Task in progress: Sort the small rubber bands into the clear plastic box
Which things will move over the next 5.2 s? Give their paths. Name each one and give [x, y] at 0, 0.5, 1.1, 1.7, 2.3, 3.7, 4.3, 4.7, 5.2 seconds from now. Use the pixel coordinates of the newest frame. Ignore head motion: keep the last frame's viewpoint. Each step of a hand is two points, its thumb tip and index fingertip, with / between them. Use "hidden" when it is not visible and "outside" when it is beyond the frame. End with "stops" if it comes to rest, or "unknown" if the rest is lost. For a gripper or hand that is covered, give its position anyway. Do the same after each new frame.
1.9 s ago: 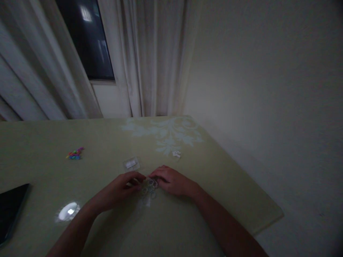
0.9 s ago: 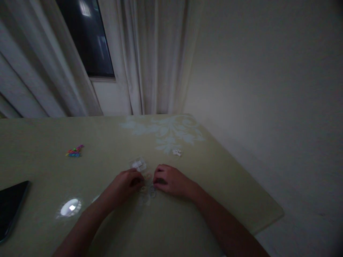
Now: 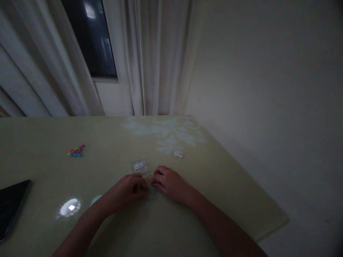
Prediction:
bunch of light blue rubber bands: hidden hidden hidden [146, 170] [150, 172] [150, 174] [146, 170] [149, 171] [151, 176]
left hand: [146, 191]/[147, 194] [145, 178]/[148, 181] [146, 180]/[149, 184] [145, 171]/[146, 170] [148, 174]/[149, 172] [148, 174]/[153, 170] [147, 170]/[148, 168] [148, 172]/[149, 170] [151, 177]/[153, 174]
right hand: [152, 185]/[151, 185] [158, 178]/[157, 179] [159, 177]/[157, 177] [150, 189]/[151, 186] [152, 175]/[152, 175] [154, 174]/[156, 175] [154, 203]/[153, 199] [157, 198]/[158, 195] [153, 178]/[156, 179]

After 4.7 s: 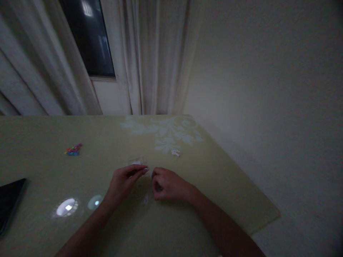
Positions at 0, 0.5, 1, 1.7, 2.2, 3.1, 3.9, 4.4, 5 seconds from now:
right hand: [154, 196]/[155, 192] [151, 176]/[154, 177] [144, 208]/[145, 203] [150, 173]/[152, 176] [160, 179]/[159, 177] [152, 170]/[153, 173] [141, 192]/[140, 189] [140, 195]/[140, 192] [140, 198]/[139, 191]

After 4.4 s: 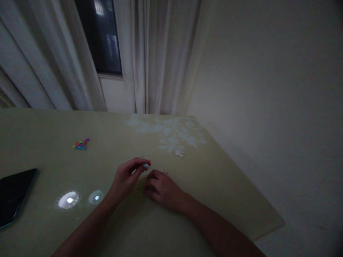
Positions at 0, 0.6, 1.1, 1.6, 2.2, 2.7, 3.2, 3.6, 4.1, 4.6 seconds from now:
bunch of light blue rubber bands: [146, 166] [149, 173] [146, 176] [151, 173] [145, 167] [151, 171] [149, 168] [154, 170] [135, 163] [137, 163]
left hand: [145, 166]/[149, 163] [151, 171]/[152, 170] [151, 174]/[148, 175] [153, 172]/[153, 171] [148, 165]/[148, 164] [153, 170]/[154, 166] [152, 167]/[150, 165] [153, 170]/[154, 168] [132, 162]/[137, 163] [131, 169]/[142, 165]
right hand: [143, 193]/[143, 190] [142, 196]/[142, 189] [153, 173]/[155, 174] [155, 171]/[155, 173] [147, 188]/[147, 187] [154, 169]/[155, 171] [163, 164]/[163, 165] [151, 176]/[154, 169] [159, 165]/[159, 165] [160, 167]/[158, 167]

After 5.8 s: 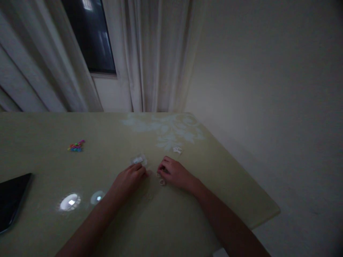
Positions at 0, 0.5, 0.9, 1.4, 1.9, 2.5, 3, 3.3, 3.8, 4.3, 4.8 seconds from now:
bunch of pale pink rubber bands: hidden hidden hidden hidden hidden hidden hidden [161, 179] [155, 173] [145, 164] [150, 169]
left hand: [144, 173]/[144, 178] [148, 173]/[147, 175] [147, 175]/[149, 177] [147, 174]/[149, 177] [147, 174]/[149, 177] [158, 180]/[163, 180] [159, 184]/[161, 185] [157, 181]/[160, 184] [153, 172]/[157, 172] [146, 164]/[147, 162] [151, 169]/[151, 166]
right hand: [159, 173]/[159, 173] [165, 169]/[166, 168] [162, 170]/[162, 169] [166, 167]/[166, 166] [165, 174]/[164, 173] [162, 166]/[162, 166] [164, 176]/[164, 175] [162, 176]/[162, 175] [155, 174]/[157, 173] [146, 206]/[147, 203] [157, 165]/[160, 168]

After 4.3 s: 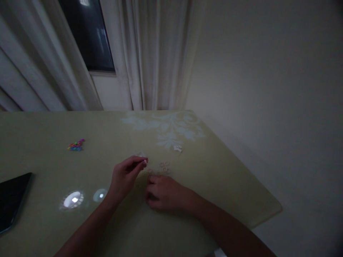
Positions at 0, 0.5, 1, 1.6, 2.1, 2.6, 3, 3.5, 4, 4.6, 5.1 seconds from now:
bunch of pale pink rubber bands: [145, 163] [150, 168] [150, 168] [153, 172] [154, 172] [152, 168] [154, 171] [147, 164] [150, 167] [135, 156] hidden
left hand: [146, 162]/[147, 161] [151, 167]/[151, 165] [152, 167]/[152, 166] [154, 170]/[154, 171] [154, 170]/[154, 172] [152, 168]/[154, 166] [153, 171]/[155, 170] [148, 163]/[148, 161] [151, 167]/[151, 166] [136, 156]/[137, 155] [137, 159]/[143, 157]
right hand: [146, 205]/[148, 201] [157, 164]/[160, 166] [163, 170]/[164, 170] [164, 170]/[165, 169] [156, 168]/[156, 170] [166, 168]/[165, 168] [155, 170]/[156, 169] [168, 160]/[167, 160] [161, 163]/[162, 164] [159, 162]/[155, 163] [155, 166]/[152, 167]

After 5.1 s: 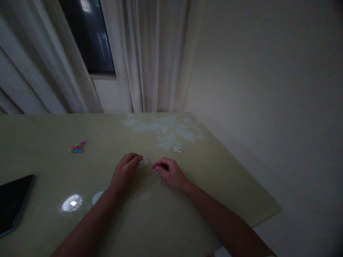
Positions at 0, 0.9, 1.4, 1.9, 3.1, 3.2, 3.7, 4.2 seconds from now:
bunch of yellow rubber bands: hidden hidden hidden [149, 169] [145, 168] [149, 172] [142, 164] [140, 163]
left hand: [137, 161]/[143, 159] [143, 170]/[144, 172] [140, 175]/[142, 180] [147, 170]/[151, 169] [145, 167]/[146, 167] [148, 170]/[150, 171] [143, 164]/[143, 164] [142, 163]/[142, 162]
right hand: [155, 167]/[152, 168] [160, 176]/[160, 176] [161, 177]/[161, 176] [160, 171]/[160, 171] [152, 182]/[153, 181] [153, 173]/[155, 174] [145, 178]/[145, 176] [148, 177]/[147, 179]

